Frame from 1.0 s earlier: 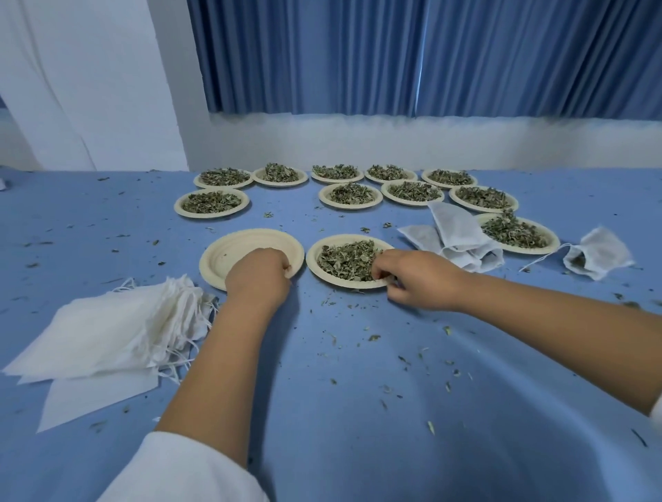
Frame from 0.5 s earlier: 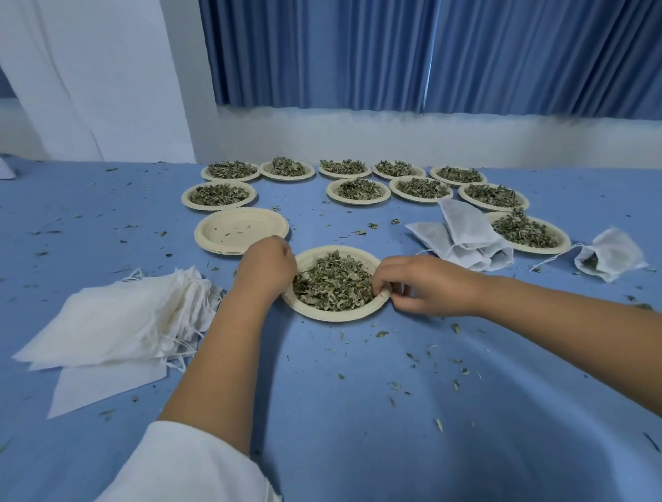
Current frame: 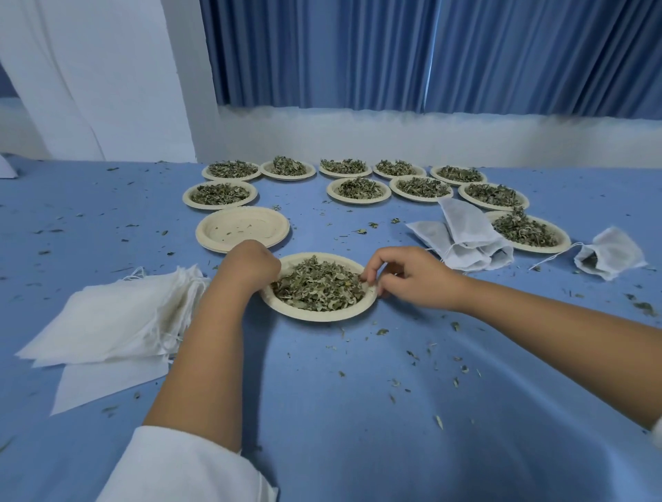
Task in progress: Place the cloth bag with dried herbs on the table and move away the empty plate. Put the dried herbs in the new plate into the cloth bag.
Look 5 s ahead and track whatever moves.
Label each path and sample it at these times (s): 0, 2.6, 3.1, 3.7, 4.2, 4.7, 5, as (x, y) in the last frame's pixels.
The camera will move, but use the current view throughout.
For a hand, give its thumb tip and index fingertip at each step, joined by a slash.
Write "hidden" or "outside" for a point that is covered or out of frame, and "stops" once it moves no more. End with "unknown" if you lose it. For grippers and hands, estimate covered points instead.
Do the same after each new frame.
paper plate of dried herbs: (318, 287) (347, 300) stops
white drawstring cloth bag: hidden (209, 189) (295, 215) (310, 220) (326, 211) (311, 246) (310, 249)
left hand: (263, 264)/(263, 266) (284, 233)/(287, 236) (282, 218)/(293, 234) (320, 212)/(336, 257) (292, 203)/(296, 226) (315, 214)/(303, 235) (312, 234)/(307, 240)
right hand: (386, 278)/(371, 284) (282, 192)/(274, 190) (353, 221)/(348, 223) (349, 220)/(356, 214) (354, 220)/(363, 209) (312, 245)/(329, 223) (318, 241)/(330, 233)

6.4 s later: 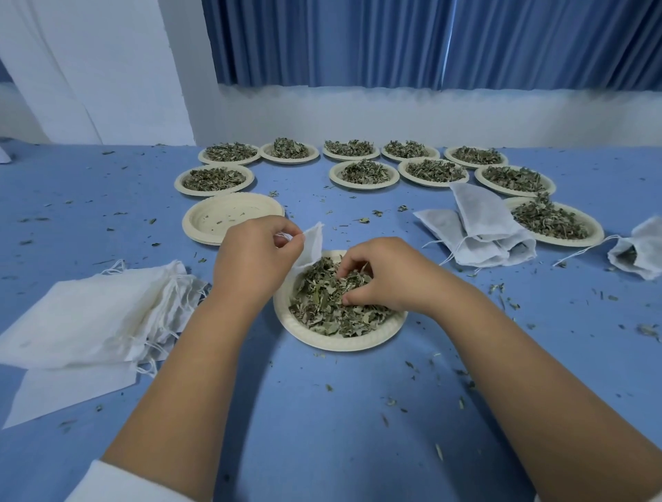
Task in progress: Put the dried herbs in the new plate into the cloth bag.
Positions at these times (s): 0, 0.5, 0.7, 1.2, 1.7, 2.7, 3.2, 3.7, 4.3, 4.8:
white drawstring cloth bag: (307, 247) (309, 248) (310, 249) (305, 244) (253, 229) (240, 246) (252, 231) (315, 267) (302, 267) (310, 266)
clump of dried herbs: (350, 282) (349, 273) (348, 265) (340, 249) (338, 261) (339, 265) (333, 260) (336, 261) (321, 252) (335, 245)
left hand: (296, 234)/(302, 236) (299, 235)/(303, 235) (300, 235)/(306, 237) (311, 242)/(320, 237) (315, 232)/(323, 236) (319, 237)/(325, 242) (321, 235)/(330, 239) (329, 233)/(335, 238) (300, 228)/(310, 230) (317, 232)/(321, 238)
right hand: (336, 300)/(334, 276) (336, 287)/(338, 266) (341, 268)/(341, 249) (333, 239)/(335, 223) (334, 258)/(339, 247) (337, 248)/(331, 244) (324, 251)/(335, 237) (332, 258)/(339, 257) (320, 260)/(334, 238) (321, 255)/(345, 229)

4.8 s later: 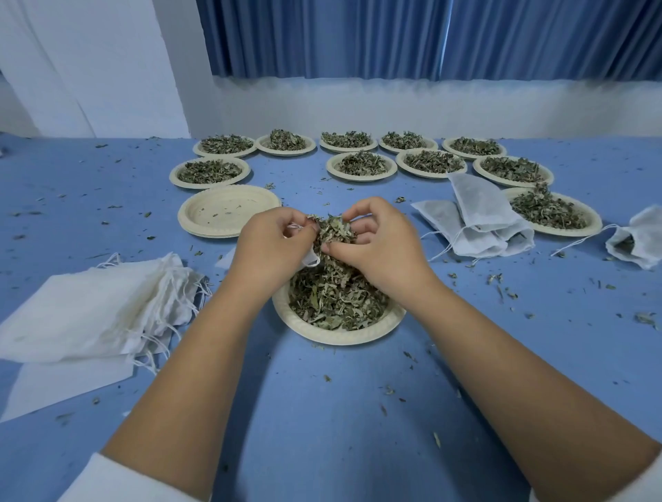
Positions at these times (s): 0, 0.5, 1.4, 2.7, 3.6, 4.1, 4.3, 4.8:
white drawstring cloth bag: (307, 258) (233, 242) (253, 226) (308, 263) (308, 265) (313, 272) (313, 272) (309, 265)
clump of dried herbs: (332, 236) (323, 241) (334, 253) (331, 244) (326, 256) (331, 268) (331, 269) (324, 252)
left hand: (314, 223)/(318, 229) (310, 221)/(317, 226) (327, 225)/(333, 231) (317, 223)/(323, 230) (316, 229)/(323, 236) (325, 243)/(332, 251) (324, 244)/(331, 251) (313, 228)/(320, 234)
right hand: (318, 246)/(342, 220) (322, 235)/(321, 254) (325, 239)/(334, 243) (320, 245)/(344, 232) (330, 234)/(334, 239) (331, 251)/(332, 256) (338, 253)/(339, 256) (324, 249)/(329, 242)

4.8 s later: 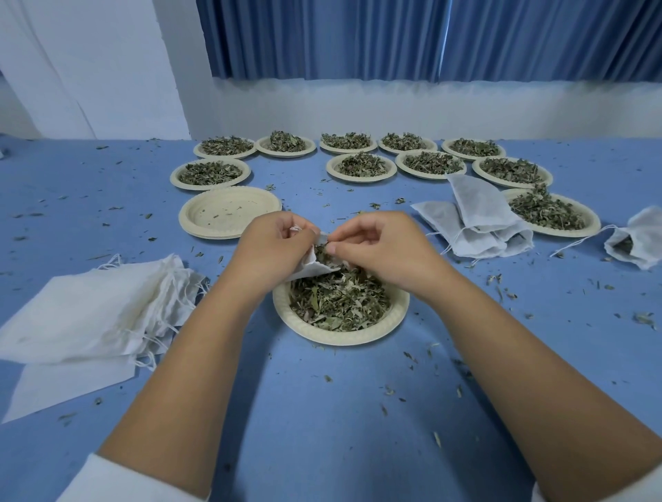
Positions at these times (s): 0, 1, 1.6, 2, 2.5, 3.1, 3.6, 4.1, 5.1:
white drawstring cloth bag: (309, 266) (311, 264) (324, 263) (309, 248) (312, 251) (306, 249) (305, 250) (312, 262) (247, 246)
clump of dried herbs: hidden hidden hidden hidden (341, 283) (346, 265) (350, 232) (345, 214) (344, 249)
left hand: (313, 229)/(321, 235) (313, 225)/(321, 231) (328, 232)/(335, 239) (298, 215)/(305, 219) (302, 219)/(310, 223) (296, 217)/(304, 222) (294, 219)/(304, 223) (311, 224)/(320, 230) (321, 232)/(329, 237)
right hand: (325, 250)/(329, 243) (326, 247)/(318, 241) (324, 258)/(332, 262) (314, 301)/(330, 274) (322, 299)/(327, 274) (335, 279)/(333, 254) (344, 237)/(347, 216) (338, 217)/(350, 195) (335, 258)/(331, 242)

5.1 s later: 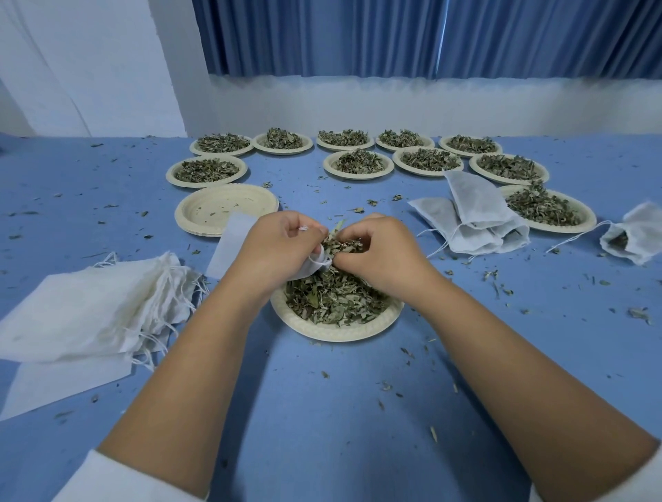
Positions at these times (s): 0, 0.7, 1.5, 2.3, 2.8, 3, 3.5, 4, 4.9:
white drawstring cloth bag: (243, 243) (311, 254) (317, 263) (297, 248) (308, 257) (315, 264) (313, 259) (312, 254) (300, 244)
clump of dried herbs: (341, 245) (329, 238) (348, 249) (316, 246) (325, 241) (325, 239) hidden hidden hidden
left hand: (317, 229)/(326, 233) (315, 219)/(322, 224) (324, 232)/(334, 236) (292, 214)/(302, 217) (308, 221)/(316, 225) (313, 227)/(324, 228) (320, 226)/(328, 233) (314, 217)/(322, 221) (284, 211)/(294, 214)
right hand: (332, 255)/(328, 239) (321, 238)/(331, 227) (321, 252)/(331, 251) (303, 270)/(326, 245) (324, 238)/(329, 229) (322, 248)/(326, 242) (321, 251)/(333, 279) (322, 252)/(323, 284) (314, 289)/(309, 270)

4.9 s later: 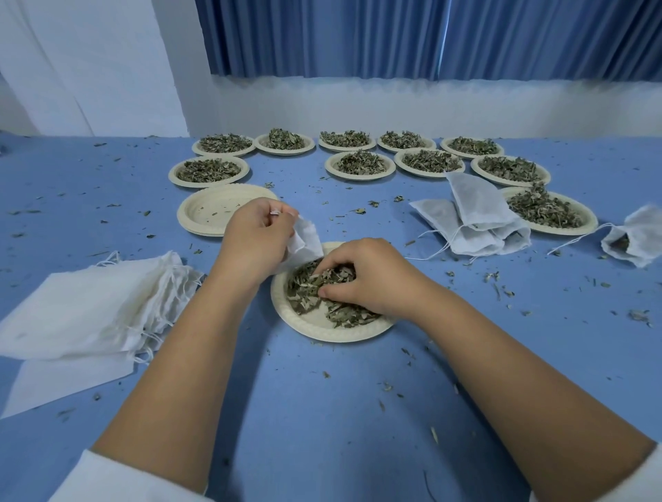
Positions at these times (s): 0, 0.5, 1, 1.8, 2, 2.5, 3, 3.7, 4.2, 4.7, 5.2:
white drawstring cloth bag: (302, 244) (301, 251) (307, 256) (309, 260) (310, 260) (319, 256) (324, 255) (331, 262) (328, 255) (317, 250) (331, 263)
clump of dried herbs: (333, 278) (336, 251) (332, 230) (330, 244) (326, 245) (331, 246) (334, 250) (337, 246) (339, 243) (327, 244) hidden
left hand: (286, 211)/(296, 215) (308, 224)/(303, 225) (299, 228)/(310, 231) (315, 227)/(321, 232) (316, 228)/(324, 231) (325, 221)/(331, 227) (325, 223)/(331, 231) (341, 236)/(346, 244) (332, 227)/(337, 233) (315, 215)/(322, 222) (339, 227)/(345, 234)
right hand: (316, 289)/(311, 270) (329, 250)/(333, 237) (327, 231)/(330, 220) (328, 250)/(324, 233) (328, 246)/(327, 240) (323, 246)/(321, 244) (326, 251)/(325, 248) (328, 255)/(330, 255) (328, 254)/(325, 244) (331, 239)/(325, 245) (329, 262)/(336, 256)

